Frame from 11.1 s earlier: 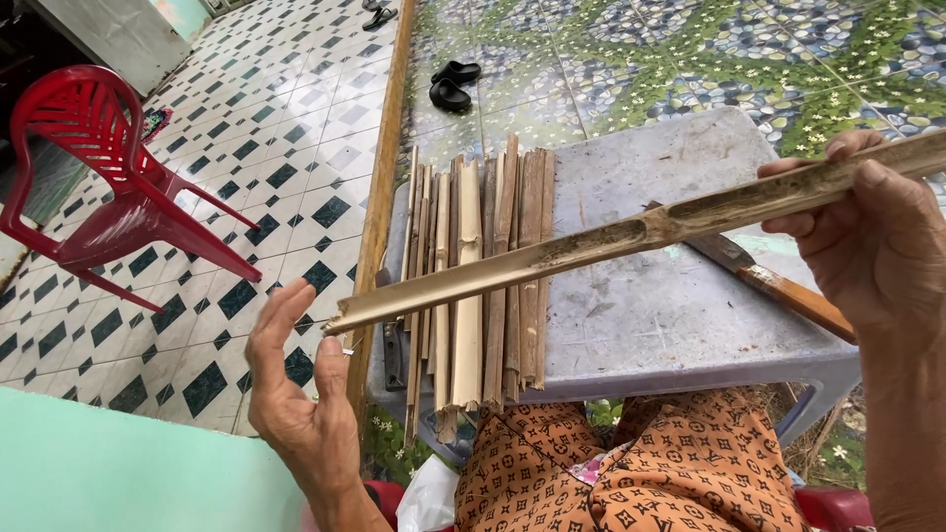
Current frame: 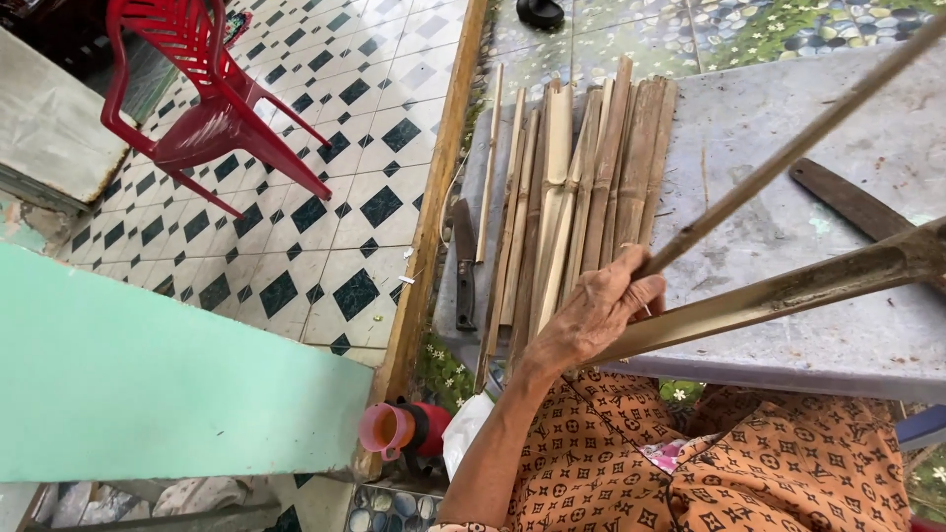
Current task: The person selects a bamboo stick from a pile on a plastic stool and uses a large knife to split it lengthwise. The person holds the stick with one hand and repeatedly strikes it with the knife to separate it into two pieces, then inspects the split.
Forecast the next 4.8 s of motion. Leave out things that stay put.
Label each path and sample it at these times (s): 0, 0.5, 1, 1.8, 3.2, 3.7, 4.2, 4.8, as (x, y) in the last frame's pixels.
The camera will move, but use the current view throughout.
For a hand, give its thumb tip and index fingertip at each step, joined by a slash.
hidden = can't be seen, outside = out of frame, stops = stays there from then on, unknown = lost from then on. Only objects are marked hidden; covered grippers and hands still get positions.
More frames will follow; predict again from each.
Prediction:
wide split bamboo stick: (865, 270) (871, 263) (913, 211) outside (693, 137) (705, 122) (815, 171) (775, 182)
thin bamboo strip: (783, 157) (783, 219) (824, 143) (754, 157) (643, 146) (649, 130) (668, 166) hidden
left hand: (659, 283)/(654, 282) (679, 319)/(670, 301) (671, 300)/(658, 289) (624, 282)/(608, 270) (592, 263)/(597, 247) (617, 256)/(625, 248) (603, 259)/(613, 264) (609, 262)/(608, 244)

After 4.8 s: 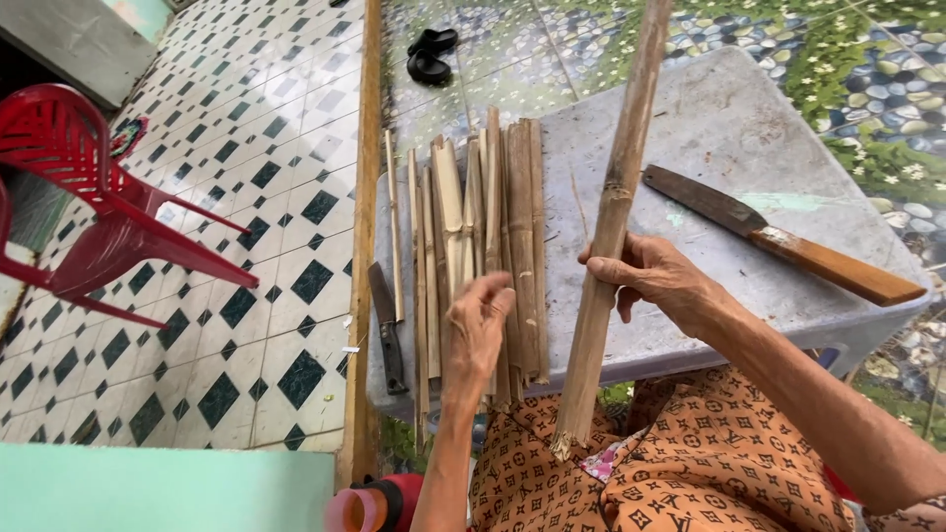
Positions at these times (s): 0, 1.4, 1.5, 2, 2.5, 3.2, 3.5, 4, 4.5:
wide split bamboo stick: (615, 202) (695, 156) (696, 153) (632, 207) (653, 229) (708, 282) (713, 300) (771, 317) (766, 314)
large wooden-handled knife: (769, 236) (769, 236) (769, 236) (758, 230) (840, 245) (849, 268) (784, 300) (834, 329) (843, 330)
left hand: (512, 297)/(508, 280) (627, 348)/(625, 337) (622, 345)/(621, 331) (585, 352)/(591, 330) (597, 371)/(606, 349) (645, 399)/(653, 368) (638, 431)/(654, 426) (647, 423)/(664, 435) (645, 427)/(664, 435)
right hand: (589, 262)/(585, 261) (711, 166)/(708, 169) (713, 165)/(703, 169) (757, 260)/(774, 221) (861, 275)/(853, 250) (867, 291)/(857, 277) (806, 326)/(806, 329) (864, 361)/(853, 369) (872, 365)/(862, 382)

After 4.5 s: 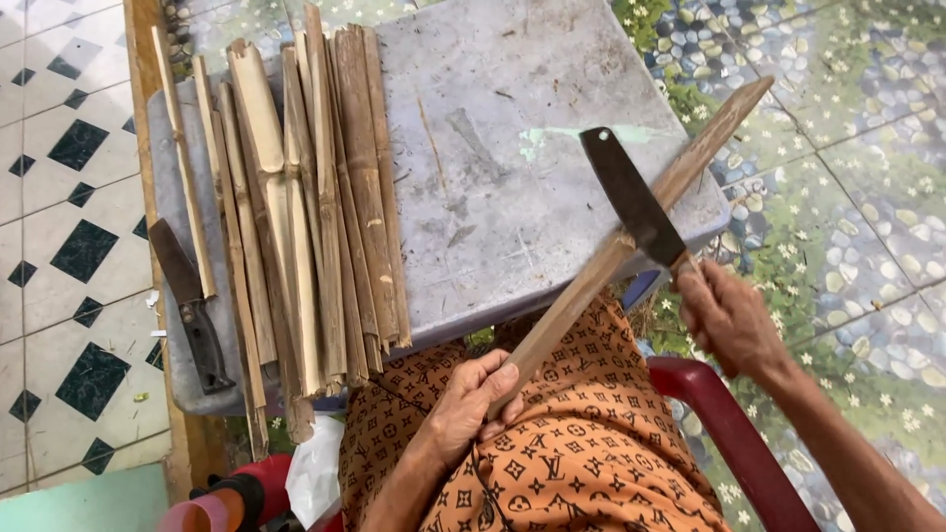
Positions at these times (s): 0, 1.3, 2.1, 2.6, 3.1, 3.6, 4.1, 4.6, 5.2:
large wooden-handled knife: (673, 251) (653, 269) (624, 265) (627, 265) (625, 273) (664, 249) (668, 250) (670, 246) (679, 240)
right hand: (696, 281)/(687, 295) (681, 293)/(677, 310) (665, 310)/(660, 269) (668, 307)/(663, 265) (668, 305)/(653, 278) (693, 270)/(684, 286) stops

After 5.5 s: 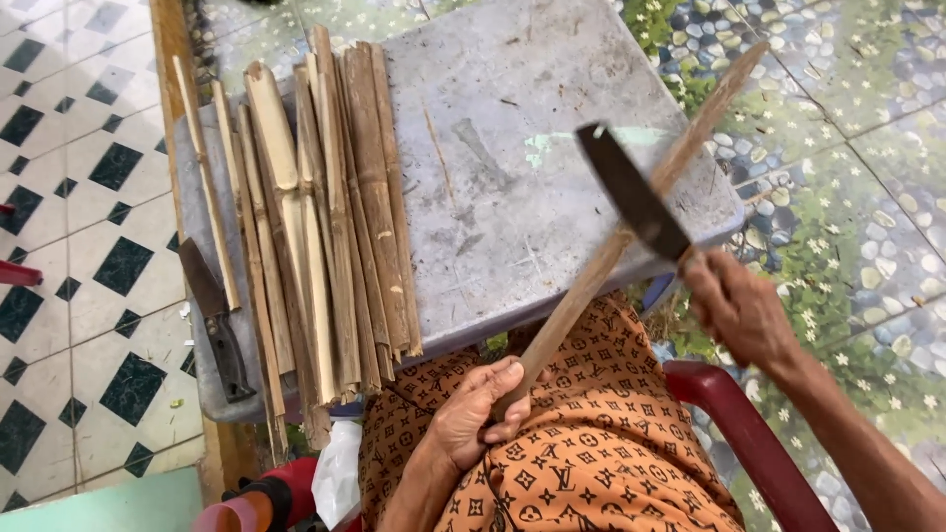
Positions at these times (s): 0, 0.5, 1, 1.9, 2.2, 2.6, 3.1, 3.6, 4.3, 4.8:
wide split bamboo stick: (624, 232) (624, 229) (627, 229) (631, 235) (623, 237) (632, 233) (632, 232) (636, 228) (610, 229) (592, 212)
large wooden-handled knife: (676, 247) (676, 241) (682, 239) (657, 279) (670, 264) (687, 244) (664, 257) (670, 260) (600, 299) (595, 305)
left hand: (524, 373)/(543, 376) (519, 370)/(547, 381) (523, 369)/(549, 379) (526, 376)/(543, 371) (526, 377)/(544, 382) (525, 378)/(540, 381) (524, 377)/(539, 380) (527, 377)/(542, 382) (509, 360)/(515, 346) (457, 366)/(442, 346)
right hand: (695, 282)/(687, 295) (700, 274)/(696, 287) (699, 271)/(694, 279) (690, 292)/(689, 309) (702, 287)/(697, 293) (705, 278)/(700, 296) (688, 288)/(673, 302) (695, 283)/(675, 305) (625, 325)/(614, 335) (617, 339)/(606, 350)

